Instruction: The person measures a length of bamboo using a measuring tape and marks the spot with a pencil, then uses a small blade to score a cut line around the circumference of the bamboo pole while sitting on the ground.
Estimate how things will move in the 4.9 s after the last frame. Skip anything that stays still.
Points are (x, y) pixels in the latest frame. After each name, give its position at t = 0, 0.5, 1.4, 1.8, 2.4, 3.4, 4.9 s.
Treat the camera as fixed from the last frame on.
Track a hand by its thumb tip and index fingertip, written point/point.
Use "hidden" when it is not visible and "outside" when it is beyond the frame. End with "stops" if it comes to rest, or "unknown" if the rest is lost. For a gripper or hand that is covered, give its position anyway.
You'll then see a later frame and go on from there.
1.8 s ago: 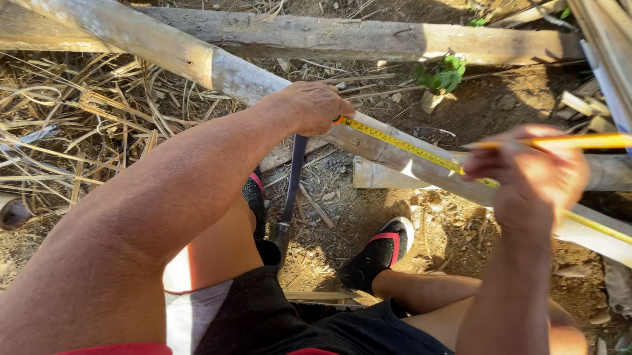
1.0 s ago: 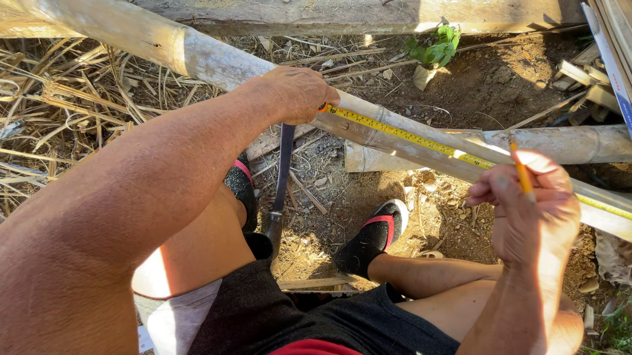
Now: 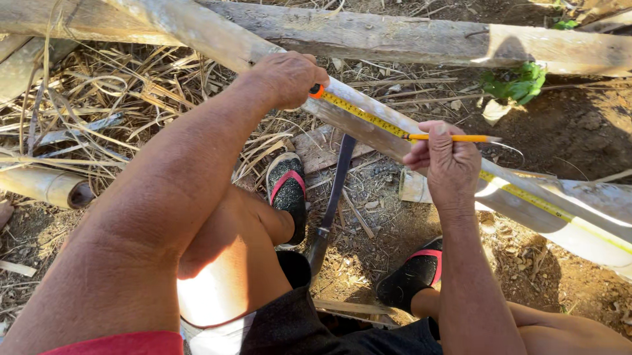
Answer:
orange tape measure with yellow tape: (316, 91) (319, 93) (323, 88) (314, 88) (303, 88) (320, 91) (325, 89)
yellow pencil: (454, 138) (426, 154) (439, 154) (428, 155) (414, 149) (405, 148) (419, 132)
left hand: (300, 93)/(325, 87) (304, 94)/(326, 87) (305, 93)/(329, 82) (299, 90)/(318, 81) (289, 93)/(299, 89) (302, 99)/(326, 82) (307, 93)/(328, 81)
right hand: (438, 127)/(422, 129) (401, 143)/(403, 139) (428, 160)/(430, 137) (418, 145)/(408, 141) (400, 139)/(404, 136) (381, 132)/(385, 128) (390, 121)/(395, 120)

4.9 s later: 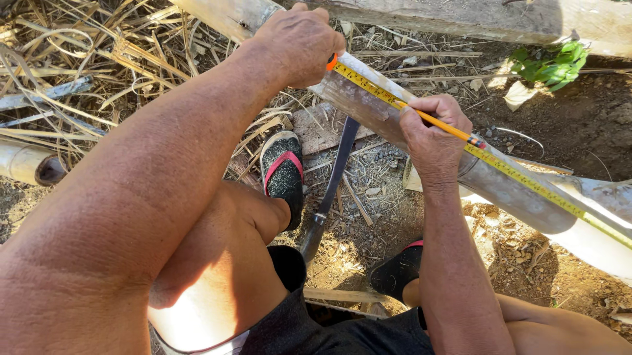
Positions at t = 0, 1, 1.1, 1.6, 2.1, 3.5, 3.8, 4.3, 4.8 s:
yellow pencil: (440, 124) (445, 113) (440, 113) (441, 120) (447, 125) (432, 125) (433, 125) (432, 123) (426, 132)
right hand: (408, 108)/(414, 107) (407, 104)/(411, 106) (404, 107)/(407, 108) (403, 107)/(408, 111) (411, 112)/(415, 114) (400, 111)/(405, 110) (400, 112)/(406, 111) (401, 113)/(405, 111) (397, 118)/(399, 118)

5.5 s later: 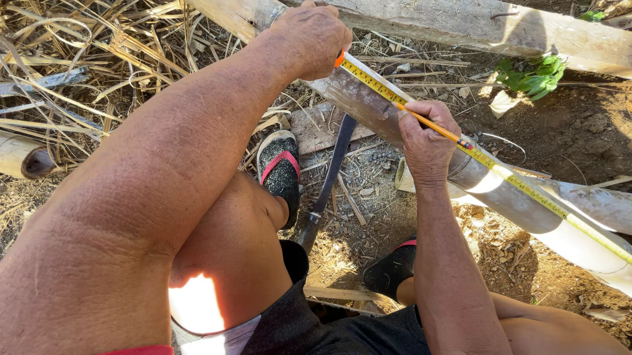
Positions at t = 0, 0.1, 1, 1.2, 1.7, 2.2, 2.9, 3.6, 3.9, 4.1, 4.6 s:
orange tape measure with yellow tape: (340, 59) (339, 58) (345, 57) (361, 71) outside outside outside stops
yellow pencil: (433, 125) (432, 125) (455, 131) (533, 210) outside outside (522, 311) hidden hidden hidden hidden
machete: (329, 182) (329, 182) (329, 182) (329, 182) (329, 182) (329, 182) (326, 182) (333, 172) (340, 169) (337, 190) (330, 176)
left hand: (322, 63)/(336, 55) (322, 63)/(337, 54) (325, 53)/(332, 53) (335, 65)/(351, 63) (513, 314)/(544, 275) (524, 309)/(534, 290) (336, 226)/(331, 215) (336, 218)/(330, 213) (350, 220)/(344, 218) (367, 207)/(358, 197) (318, 223)/(308, 220)
right hand: (406, 110)/(408, 108) (405, 110)/(408, 107) (417, 120)/(418, 117) (496, 173)/(478, 174) outside outside (504, 308)/(495, 305) (519, 281)/(506, 278) (516, 261)/(501, 258) (510, 258)/(492, 254) (487, 273)/(470, 268)

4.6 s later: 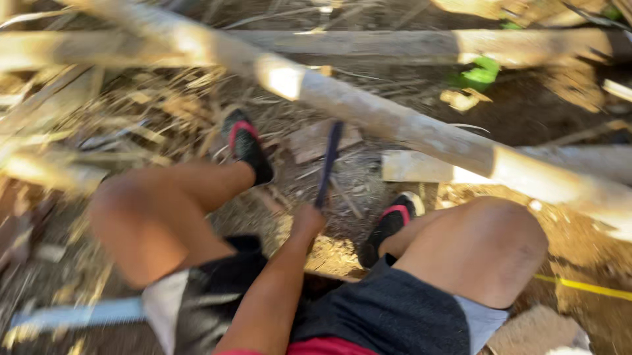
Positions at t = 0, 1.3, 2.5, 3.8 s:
machete: (326, 176) (621, 271) hidden hidden
hand saw with black and white handle: (84, 315) hidden (122, 308) outside
left hand: (319, 215)/(312, 215) (493, 240)/(513, 218) (184, 304)/(177, 308) outside/(1, 314)
right hand: (452, 199)/(440, 202) (507, 239)/(489, 233) unknown

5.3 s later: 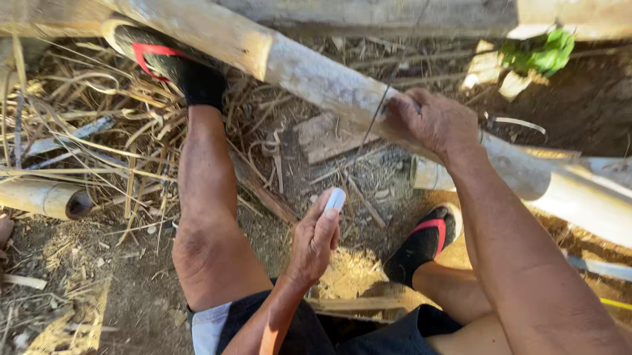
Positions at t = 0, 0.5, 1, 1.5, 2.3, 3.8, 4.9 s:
hand saw with black and white handle: (363, 143) (367, 148) (363, 165) (366, 170) (351, 195) (381, 140) (342, 205)
left hand: (331, 209)/(332, 187) (338, 219)/(337, 193) (329, 244)/(328, 218) (329, 268)/(321, 239) (323, 279)/(314, 250) (344, 229)/(335, 204) (303, 324)/(297, 291)
right hand: (397, 99)/(411, 94) (393, 106)/(410, 104) (393, 105)/(411, 105) (393, 104)/(410, 105) (396, 103)/(413, 100) (398, 158)/(424, 97) (400, 155)/(427, 96)

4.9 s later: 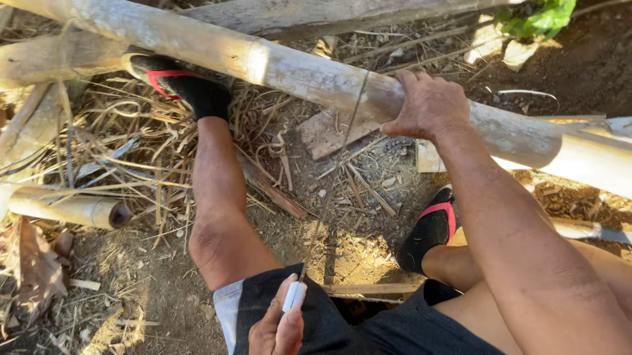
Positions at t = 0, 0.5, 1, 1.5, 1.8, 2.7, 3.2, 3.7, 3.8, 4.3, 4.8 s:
hand saw with black and white handle: (329, 192) (363, 95) (360, 101) (336, 181) (367, 78) (349, 136) (360, 78) (332, 189) (342, 150) (351, 119) (365, 68)
left hand: (297, 305)/(294, 276) (341, 166)/(340, 157) (335, 188)/(332, 172) (299, 296)/(296, 266) (338, 174)/(334, 162) (314, 251)/(310, 221) (353, 130)/(352, 130) (304, 257)/(303, 243) (316, 234)/(311, 219) (319, 233)/(313, 209) (354, 129)/(351, 117)
right hand: (382, 139)/(402, 77) (382, 138)/(401, 75) (380, 137)/(402, 75) (383, 135)/(401, 75) (388, 132)/(404, 73) (454, 152)/(474, 93) (415, 141)/(438, 81) (417, 139)/(442, 81) (415, 140)/(440, 82) (418, 142)/(438, 84) (416, 138)/(440, 77)

